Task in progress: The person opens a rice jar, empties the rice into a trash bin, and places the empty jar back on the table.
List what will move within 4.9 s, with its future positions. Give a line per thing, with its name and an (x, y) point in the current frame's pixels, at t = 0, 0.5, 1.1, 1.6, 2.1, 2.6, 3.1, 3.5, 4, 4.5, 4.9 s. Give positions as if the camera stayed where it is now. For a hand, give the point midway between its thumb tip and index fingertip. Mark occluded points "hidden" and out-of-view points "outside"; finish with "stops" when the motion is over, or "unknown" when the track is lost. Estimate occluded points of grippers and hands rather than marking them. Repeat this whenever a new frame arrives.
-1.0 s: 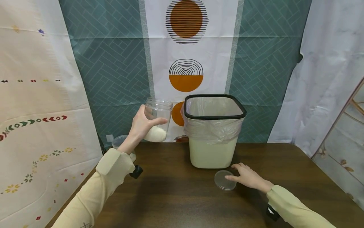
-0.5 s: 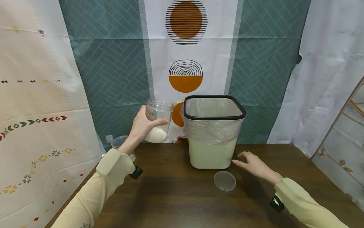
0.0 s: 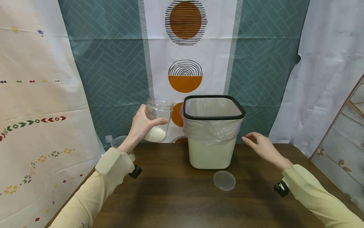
open clear plastic jar: (158, 121) (160, 120) (166, 116) (168, 113) (168, 111) (167, 112) (171, 111) (172, 109) (176, 104) (177, 98) (176, 96)
left hand: (157, 115) (160, 113) (165, 110) (167, 107) (167, 106) (166, 107) (170, 105) (172, 104) (175, 100) (177, 97) (178, 95)
right hand: (244, 138) (249, 123) (248, 110) (242, 103) (236, 102) stops

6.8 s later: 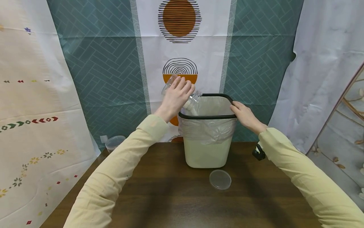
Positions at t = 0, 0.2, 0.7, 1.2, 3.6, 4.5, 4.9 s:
open clear plastic jar: (182, 93) (184, 93) (192, 89) hidden (181, 93) (175, 105) (177, 115)
left hand: (185, 91) (187, 92) (197, 92) unknown

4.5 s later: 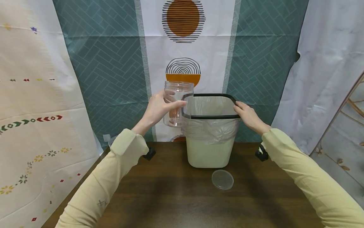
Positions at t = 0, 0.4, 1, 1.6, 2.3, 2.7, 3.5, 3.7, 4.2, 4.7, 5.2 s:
open clear plastic jar: (178, 104) (180, 114) (184, 136) (194, 159) (196, 162) (199, 167) (202, 167) (202, 169) (202, 170) stops
left hand: (178, 98) (180, 112) (185, 133) (193, 155) (195, 160) (198, 165) (201, 166) (201, 168) (201, 169) (199, 169) (195, 169)

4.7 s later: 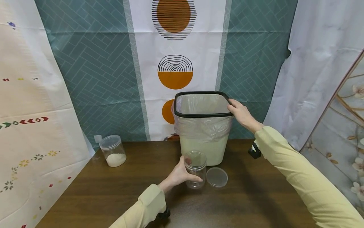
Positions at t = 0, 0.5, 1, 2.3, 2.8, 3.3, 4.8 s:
left hand: (193, 168) (189, 168) (179, 161) (149, 149) (138, 152) (131, 154) (111, 153)

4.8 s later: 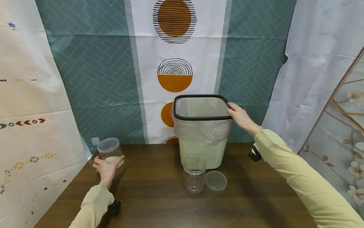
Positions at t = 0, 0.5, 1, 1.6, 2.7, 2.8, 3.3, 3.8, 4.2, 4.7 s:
lidded clear plastic jar of rice: (111, 153) (111, 153) (111, 153) (111, 154) (114, 150) (114, 149) (118, 146) (123, 143) (126, 144) (135, 141)
left hand: (109, 155) (105, 155) (106, 155) (106, 151) (109, 147) (110, 146) (115, 142) (121, 140) (123, 140) (133, 137)

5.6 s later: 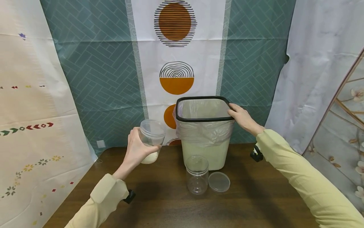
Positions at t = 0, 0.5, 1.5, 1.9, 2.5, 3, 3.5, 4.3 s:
lidded clear plastic jar of rice: (151, 142) (160, 143) (179, 143) (185, 142) (189, 142) (193, 143) (194, 144) (191, 149)
left hand: (150, 138) (160, 140) (178, 141) (184, 140) (189, 139) (193, 141) (193, 142) (192, 145)
right hand: (228, 106) (228, 106) (227, 108) (215, 118) (201, 131) (198, 132) (199, 131) (196, 134)

